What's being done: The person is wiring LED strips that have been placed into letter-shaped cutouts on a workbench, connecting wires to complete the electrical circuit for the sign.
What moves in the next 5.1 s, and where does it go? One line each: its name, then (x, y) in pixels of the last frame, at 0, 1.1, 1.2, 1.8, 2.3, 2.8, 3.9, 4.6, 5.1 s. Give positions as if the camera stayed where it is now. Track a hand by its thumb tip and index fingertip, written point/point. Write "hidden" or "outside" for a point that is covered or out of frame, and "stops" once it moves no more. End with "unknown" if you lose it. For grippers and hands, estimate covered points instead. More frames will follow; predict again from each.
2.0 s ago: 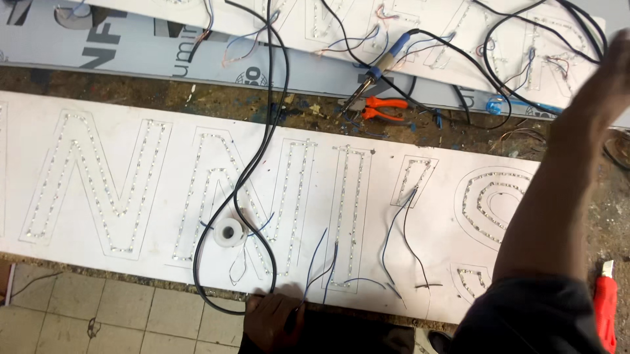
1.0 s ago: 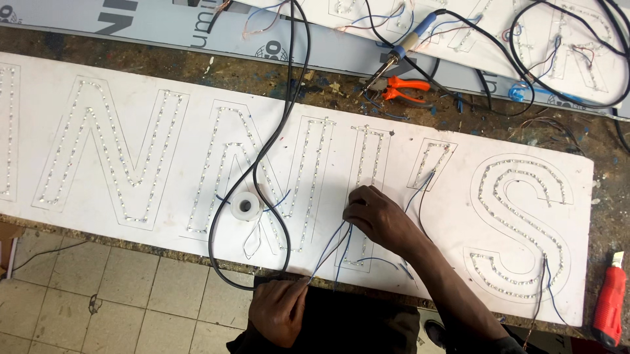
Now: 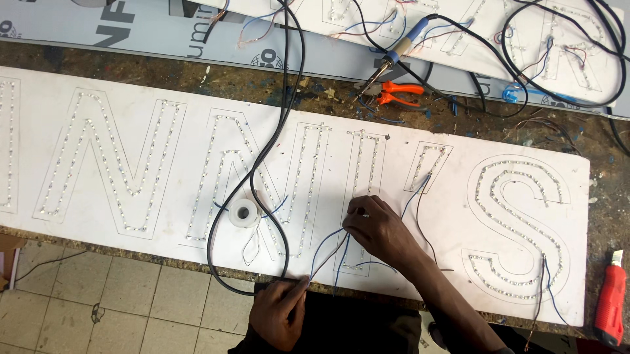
short loose blue wire: (319, 248) (325, 246) (325, 246) (325, 243) (325, 238) (327, 234) stops
left hand: (303, 295)/(307, 277) (306, 288)/(310, 277) (306, 288)/(309, 277) (305, 285)/(309, 273) (302, 280)/(306, 267) (302, 268)/(305, 257) (301, 267)/(306, 259) (303, 268)/(307, 258) (304, 266)/(310, 256)
right hand: (345, 224)/(348, 227) (415, 199)/(414, 184) (417, 198)/(415, 182) (421, 201)/(421, 186) (416, 198)/(419, 182) (418, 200)/(415, 185) (417, 206)/(415, 191) (442, 198)/(439, 183) (440, 198)/(436, 184)

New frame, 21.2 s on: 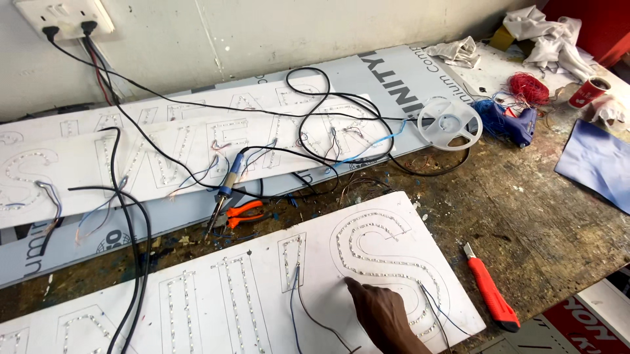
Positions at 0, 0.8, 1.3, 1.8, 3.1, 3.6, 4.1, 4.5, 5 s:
right hand: (359, 294)/(347, 279) (348, 295)/(342, 271) (340, 291)/(333, 272) (342, 281)/(333, 272) (333, 286)/(329, 281) (327, 285)/(325, 277) (326, 290)/(325, 279) (326, 291)/(323, 279) (324, 294)/(320, 283)

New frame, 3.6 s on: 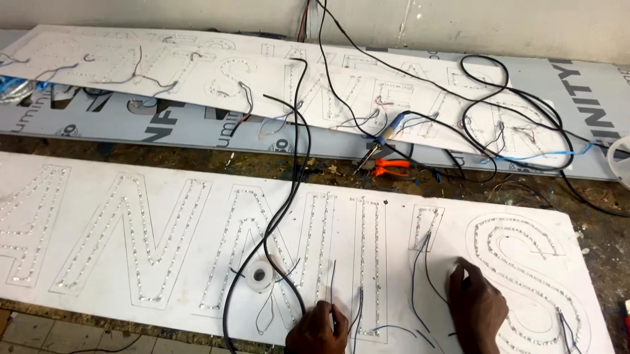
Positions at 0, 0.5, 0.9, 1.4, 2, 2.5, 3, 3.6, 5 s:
short loose blue wire: (332, 284) (330, 287) (330, 288) (331, 287) (331, 288) (331, 286) (333, 288) (333, 290) (357, 324)
thin brown lead wire: (355, 320) (355, 320) (355, 320) (355, 320) (355, 320) (355, 320) (355, 320) (355, 320) (360, 333)
left hand: (328, 303)/(329, 319) (329, 307)/(328, 318) (329, 307)/(328, 320) (329, 307)/(327, 318) (329, 306)/(327, 318) (329, 306)/(328, 319) (330, 306)/(330, 318) (328, 309)/(328, 324) (361, 352)/(351, 345)
right hand: (462, 269)/(457, 262) (459, 273)/(456, 264) (459, 274)/(455, 262) (459, 275)/(453, 264) (459, 275)/(453, 265) (459, 274)/(453, 264) (458, 275)/(454, 264) (460, 277)/(454, 266) (374, 294)/(367, 296)

